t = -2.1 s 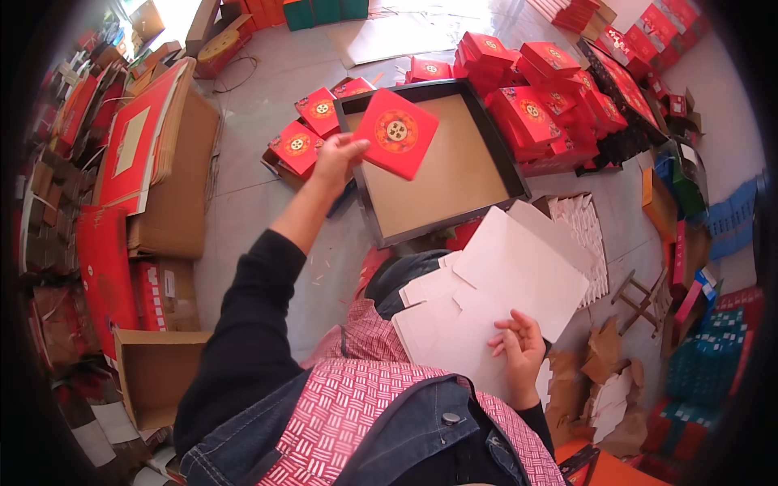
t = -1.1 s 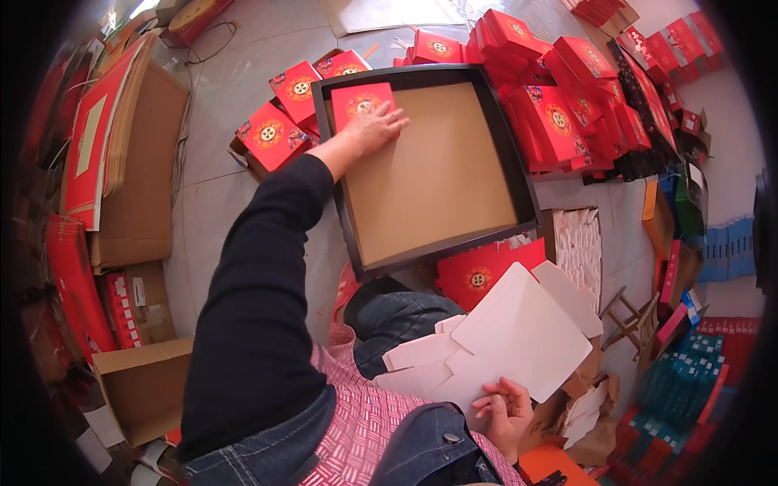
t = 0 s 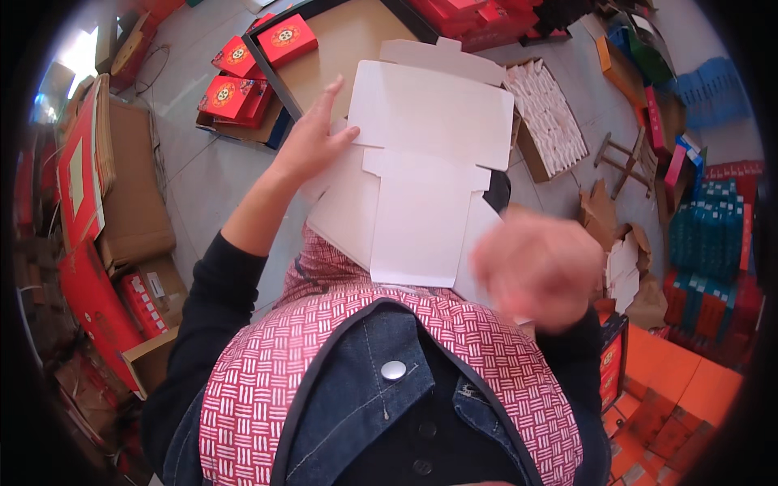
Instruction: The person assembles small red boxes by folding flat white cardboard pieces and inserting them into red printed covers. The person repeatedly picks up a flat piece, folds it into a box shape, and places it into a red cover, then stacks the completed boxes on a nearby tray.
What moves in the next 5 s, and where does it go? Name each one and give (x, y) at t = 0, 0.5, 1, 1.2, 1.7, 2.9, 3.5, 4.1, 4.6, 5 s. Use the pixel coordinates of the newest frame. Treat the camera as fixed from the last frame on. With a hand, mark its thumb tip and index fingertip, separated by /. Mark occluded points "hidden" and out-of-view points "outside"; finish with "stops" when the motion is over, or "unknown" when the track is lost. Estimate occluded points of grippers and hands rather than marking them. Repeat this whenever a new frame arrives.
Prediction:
small red printed box: (419, 219) (422, 217) (415, 241) (409, 166) (413, 220) (408, 223) (413, 232) (410, 233) (406, 230) (400, 226)
stack of flat white cardboard blanks: (425, 164) (422, 163) (411, 132) stops
left hand: (355, 129)/(349, 81) (372, 263)/(423, 205) (391, 268)/(420, 247) (379, 193)/(397, 179) (408, 188)/(415, 172) (390, 194)/(387, 174) (402, 218)/(400, 192) (397, 238)/(392, 198) (391, 225)/(399, 213) (384, 216)/(393, 207)
right hand: (487, 316)/(498, 291) (457, 271)/(453, 252) (457, 279)/(465, 274) (455, 327)/(450, 312) (468, 147)/(431, 151) (433, 156)/(402, 161) (419, 161)/(405, 178) (417, 192)/(388, 186) (411, 197)/(384, 186) (418, 196)/(391, 184)

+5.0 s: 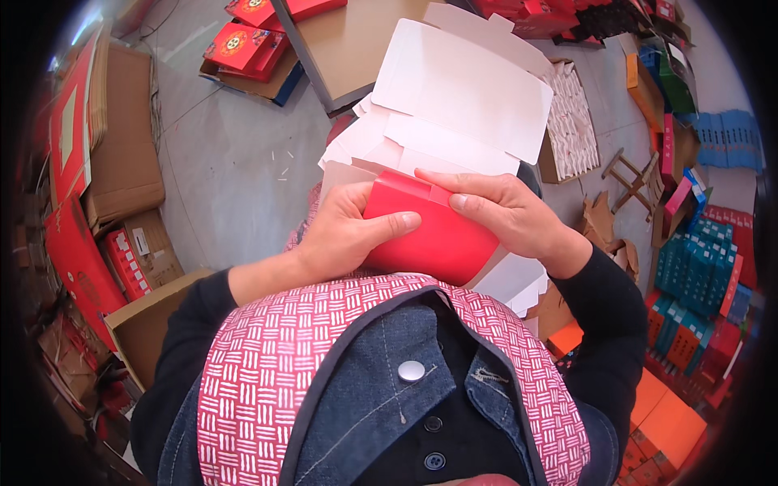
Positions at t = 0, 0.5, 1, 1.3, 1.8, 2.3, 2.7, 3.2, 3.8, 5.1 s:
small red printed box: (428, 228) (423, 227) (419, 227) (416, 228) (413, 227) (414, 233) (456, 182) (456, 204) (439, 204) (457, 223)
left hand: (414, 216)/(422, 204) (406, 203)/(415, 196) (401, 191)/(412, 196) (401, 191)/(411, 196) (401, 191)/(411, 196) (408, 200)/(413, 206) (380, 123)/(338, 66) (434, 185)/(423, 115) (414, 141)/(429, 139) (433, 184)/(444, 142)
right hand: (453, 199)/(423, 179) (455, 199)/(425, 179) (460, 203)/(432, 182) (458, 208)/(434, 184) (455, 220)/(433, 189) (458, 237)/(433, 204) (518, 199)/(539, 138) (513, 203)/(522, 166) (505, 183)/(502, 168) (479, 179)/(463, 156)

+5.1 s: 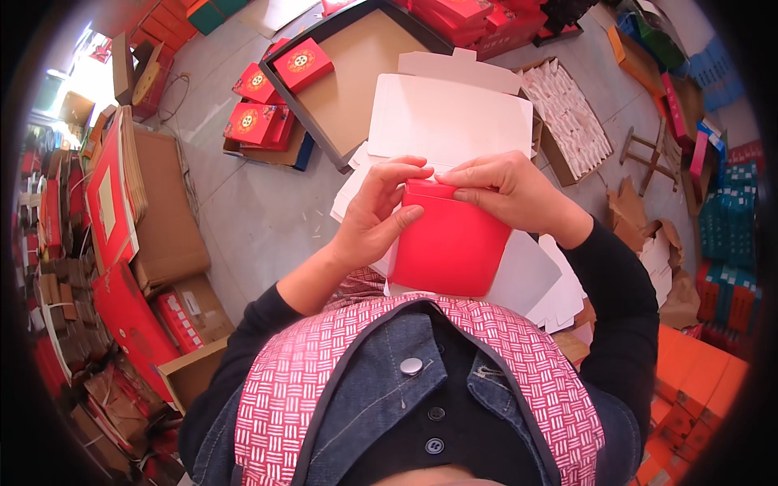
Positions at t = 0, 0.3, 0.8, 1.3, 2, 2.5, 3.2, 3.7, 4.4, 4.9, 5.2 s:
small red printed box: (450, 238) (445, 233) (441, 235) (436, 237) (432, 244) (434, 237) (357, 124) (348, 157) (390, 160) (433, 271) (439, 268)
small white packet: hidden hidden hidden hidden hidden hidden hidden (497, 187) (550, 161) hidden hidden
left hand: (421, 209)/(420, 171) (406, 199)/(412, 179) (403, 201)/(408, 182) (424, 205)/(420, 195) (467, 201)/(468, 195) (436, 166)/(440, 142) (325, 113)/(347, 117) (313, 145)/(330, 141) (336, 172)/(361, 151) (378, 237)/(389, 204) (400, 217)/(418, 219)
right hand: (461, 194)/(441, 179) (500, 146)/(483, 143) (493, 183)/(485, 177) (484, 188)/(477, 183) (489, 196)/(478, 178) (484, 210)/(479, 196) (543, 157)/(539, 157) (501, 180)/(504, 179) (518, 159)/(539, 134) (479, 254)/(491, 214) (500, 241)/(487, 226)

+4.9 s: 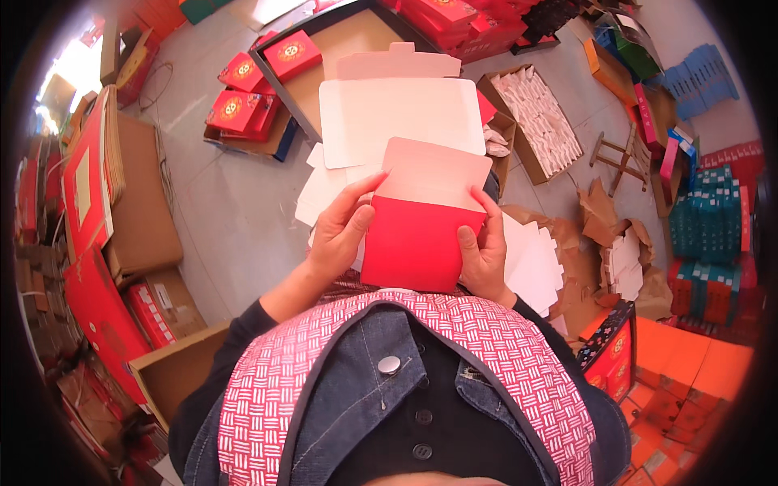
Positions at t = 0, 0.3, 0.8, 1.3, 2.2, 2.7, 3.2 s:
small red printed box: (421, 242) (425, 241) (435, 230) (426, 226) (434, 235) (427, 232) (424, 241)
left hand: (367, 208)/(377, 177) (388, 191)/(404, 194) (398, 189)/(414, 193) (390, 192)/(393, 171) (403, 204)/(406, 193) (399, 200)/(409, 184) (386, 204)/(399, 202)
right hand: (464, 225)/(473, 189) (482, 215)/(469, 203) (453, 189)/(447, 185) (448, 189)/(428, 175) (479, 207)/(480, 195) (482, 209)/(474, 203) (484, 216)/(477, 212)

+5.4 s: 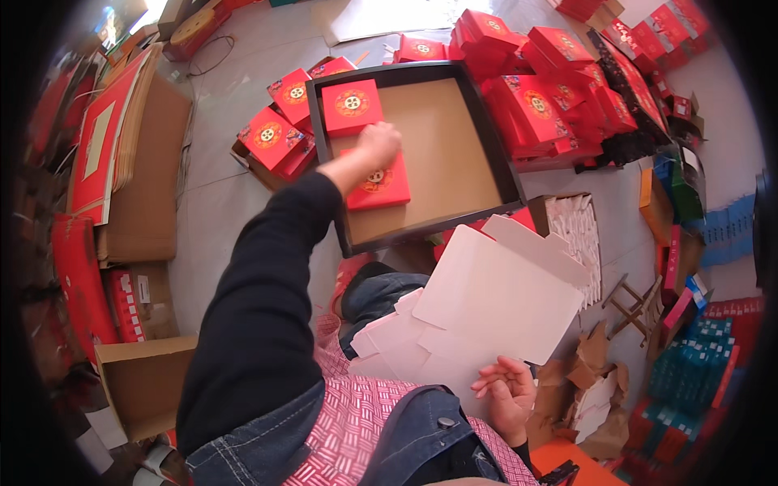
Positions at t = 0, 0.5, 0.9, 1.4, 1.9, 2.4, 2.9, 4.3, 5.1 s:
small red printed box: (376, 180) (348, 144) stops
small red printed box: hidden hidden (436, 391) (430, 404) (431, 412) (456, 408) (428, 406) (438, 433) (423, 436)
black-rimmed cardboard tray: (416, 156) (403, 148) (380, 205) stops
stack of flat white cardboard blanks: (477, 322) (471, 325) (460, 327) (452, 343) (453, 340) (449, 323) stops
left hand: (390, 154)/(389, 143) (402, 176)/(405, 149) (401, 294)/(416, 240) (375, 385)/(439, 356) (359, 413)/(426, 375) (417, 416)/(430, 409) (414, 400)/(425, 380) (433, 433)/(440, 405) (420, 421)/(425, 411)
right hand: (494, 381)/(500, 359) (493, 376)/(493, 358) (473, 436)/(465, 412) (455, 441)/(458, 416) (448, 450)/(459, 451) outside (484, 361)/(453, 362) (465, 415)/(451, 392) (454, 425)/(444, 397)

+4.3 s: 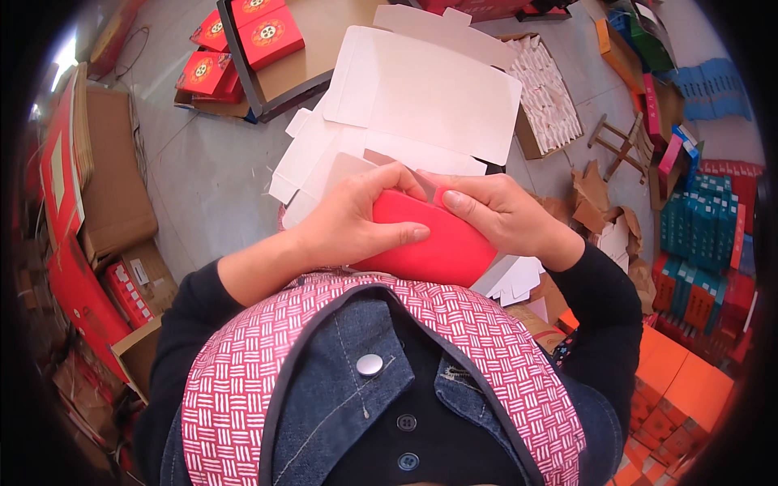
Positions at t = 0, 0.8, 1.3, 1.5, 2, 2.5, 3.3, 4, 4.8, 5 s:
small red printed box: (428, 237) (407, 237) (388, 231) (381, 232) (378, 241) (380, 231) (410, 152) (419, 211) (442, 228) (438, 228)
left hand: (420, 234)/(417, 198) (391, 207)/(398, 204) (372, 197)/(380, 191) (368, 199)/(376, 192) (371, 206)/(376, 203) (374, 183)/(372, 183) (405, 155)/(362, 79) (381, 144)/(396, 148) (410, 187)/(407, 139) (410, 189)/(412, 150)
right hand: (449, 199)/(426, 183) (437, 207)/(414, 181) (439, 222)/(409, 187) (433, 227)/(404, 192) (428, 247)/(402, 205) (431, 235)/(421, 188) (447, 180)/(470, 127) (486, 185)/(484, 155) (461, 175)/(444, 150) (458, 179)/(443, 165)

